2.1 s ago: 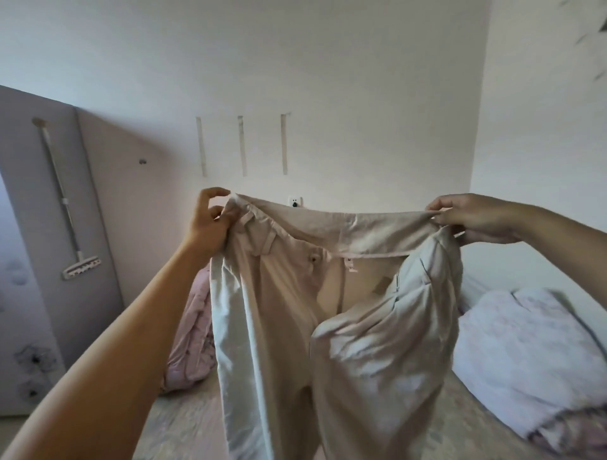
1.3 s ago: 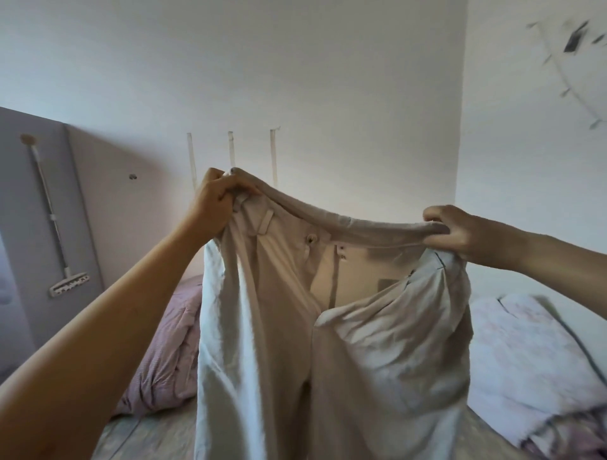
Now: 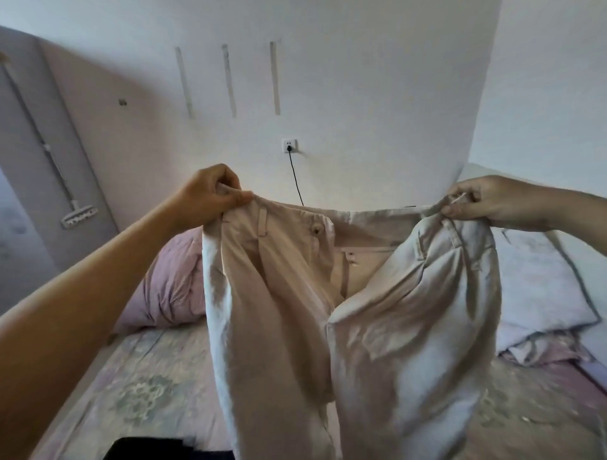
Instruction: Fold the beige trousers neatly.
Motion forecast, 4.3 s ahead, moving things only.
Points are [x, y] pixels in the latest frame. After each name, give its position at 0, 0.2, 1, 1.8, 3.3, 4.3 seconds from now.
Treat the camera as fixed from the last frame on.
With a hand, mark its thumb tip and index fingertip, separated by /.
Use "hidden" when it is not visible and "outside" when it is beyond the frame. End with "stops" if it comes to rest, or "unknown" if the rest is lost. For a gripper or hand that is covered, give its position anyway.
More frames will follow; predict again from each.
beige trousers: [346, 341] [346, 370] [323, 415] [319, 415] [325, 429] [325, 429]
left hand: [252, 193]/[239, 191] [266, 254]/[253, 253] [275, 356]/[276, 352] [311, 387]/[305, 373] [319, 403]/[312, 392] [322, 413]/[317, 398]
right hand: [443, 215]/[435, 212] [415, 261]/[415, 251] [365, 346]/[360, 347] [336, 377]/[338, 367] [327, 385]/[321, 384] [328, 385]/[328, 389]

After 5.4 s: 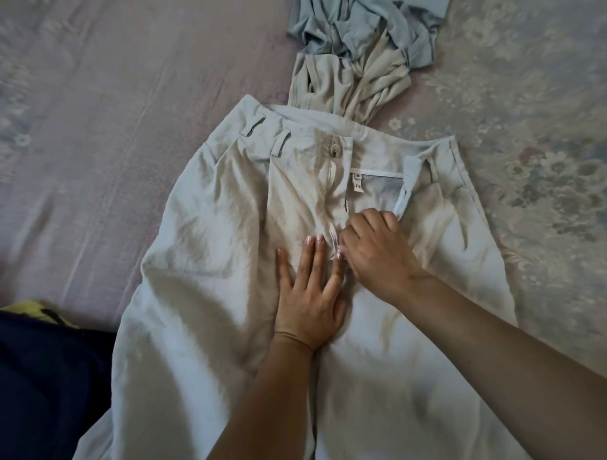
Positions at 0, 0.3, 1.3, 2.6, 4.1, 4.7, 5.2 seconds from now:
beige trousers: [332, 337] [333, 334] [336, 320] [347, 390] [342, 410] [350, 418] [348, 415]
left hand: [340, 283]/[334, 253] [336, 285]/[335, 251] [335, 292]/[334, 254] [360, 220]/[368, 239] [379, 265]/[392, 273] [406, 260]/[398, 284] [381, 264]/[385, 292]
right hand: [350, 247]/[355, 247] [360, 216]/[363, 212] [373, 156]/[382, 145] [381, 251]/[367, 253] [383, 286]/[382, 300] [388, 287]/[388, 288] [388, 298]/[381, 297]

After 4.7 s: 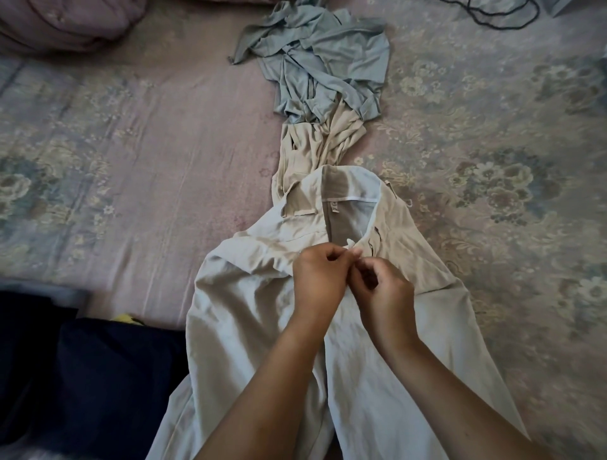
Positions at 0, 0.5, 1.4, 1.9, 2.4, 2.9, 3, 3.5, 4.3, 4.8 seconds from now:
beige trousers: [337, 346] [337, 348] [337, 348] [335, 346] [337, 343] [338, 339] [340, 338] [343, 343] [368, 270] [352, 272]
left hand: [358, 248]/[356, 263] [347, 254]/[350, 270] [353, 254]/[346, 266] [342, 254]/[342, 262] [336, 244]/[344, 247] [344, 260]/[345, 248] [345, 271]/[344, 254] [272, 240]/[276, 236] [278, 77]/[271, 14] [274, 135]/[270, 138]
right hand: [350, 266]/[352, 267] [353, 273]/[350, 274] [356, 266]/[356, 270] [357, 260]/[353, 268] [357, 255]/[351, 258] [362, 262]/[359, 222] [381, 250]/[374, 237] [440, 230]/[439, 214] [542, 96]/[546, 93] [458, 148]/[457, 150]

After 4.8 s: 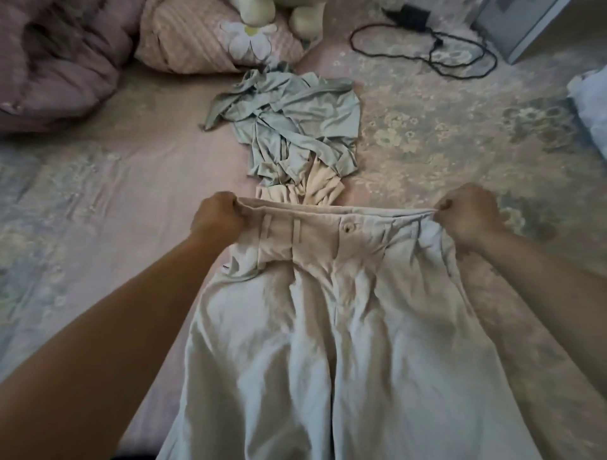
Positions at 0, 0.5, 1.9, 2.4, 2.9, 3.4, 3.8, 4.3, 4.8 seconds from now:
beige trousers: [341, 360] [318, 330] [344, 319] [326, 381] outside outside outside outside outside
left hand: [242, 207]/[237, 212] [244, 187]/[233, 190] [287, 440]/[277, 387] outside outside outside outside outside outside
right hand: [442, 207]/[441, 207] [393, 201]/[404, 202] [355, 438]/[365, 392] outside outside outside outside outside outside

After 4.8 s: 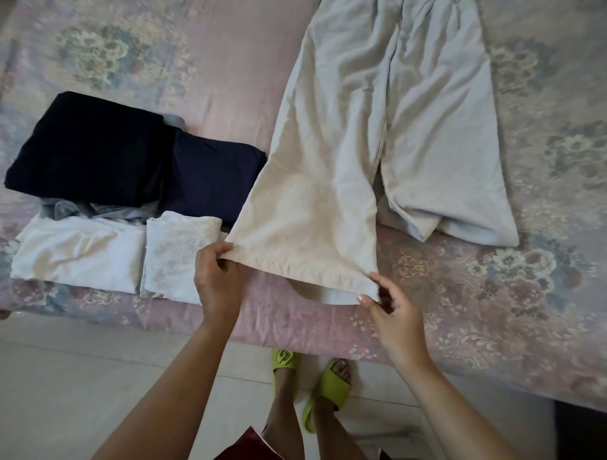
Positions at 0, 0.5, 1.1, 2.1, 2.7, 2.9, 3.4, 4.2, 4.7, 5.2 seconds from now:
beige trousers: [379, 123] [378, 123] [387, 142] [383, 159] [399, 145] [408, 137] [408, 135] [388, 113] [393, 112] [393, 117]
left hand: [221, 263]/[226, 244] [203, 292]/[216, 269] [218, 380]/[235, 354] [232, 311]/[236, 305] [224, 304]/[231, 294] [229, 304]/[238, 296] [219, 354]/[222, 349] [288, 140]/[286, 148] [312, 250]/[318, 210] [278, 223]/[300, 204]
right hand: [362, 300]/[367, 274] [378, 325]/[370, 310] [385, 408]/[384, 395] [344, 348]/[341, 344] [382, 334]/[385, 319] [416, 309]/[411, 307] [397, 398]/[397, 370] [397, 156]/[396, 164] [383, 201]/[397, 200] [371, 241]/[378, 249]

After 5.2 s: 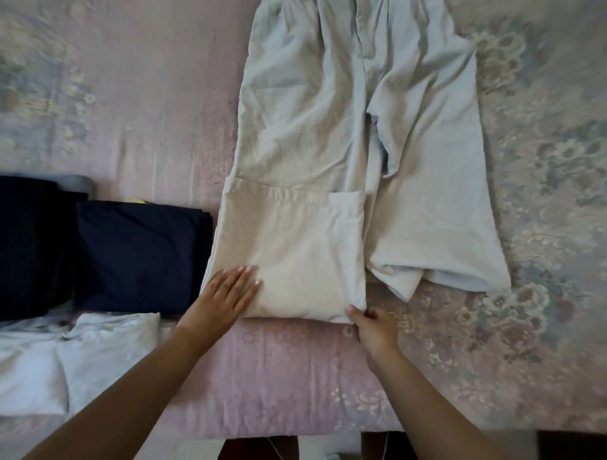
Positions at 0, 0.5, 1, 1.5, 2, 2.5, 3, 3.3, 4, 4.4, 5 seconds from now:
beige trousers: [360, 152] [367, 155] [398, 148] [372, 147] [406, 142] [451, 196] [447, 195] [438, 178] [385, 151] [381, 155] [375, 151]
left hand: [234, 299]/[258, 274] [379, 310]/[388, 291] [409, 202]/[403, 197] [409, 234]/[417, 213] [457, 292]/[456, 284] outside/[526, 455] outside/[544, 451] [496, 374]/[492, 346] [423, 229]/[411, 240] [393, 226]/[394, 239] [438, 231]/[423, 208]
right hand: [347, 304]/[356, 315] [459, 293]/[470, 292] [519, 182]/[523, 188] [480, 204]/[485, 200] [561, 253]/[564, 245] outside outside outside [508, 188]/[511, 194] [510, 166]/[511, 173] [463, 218]/[458, 189]

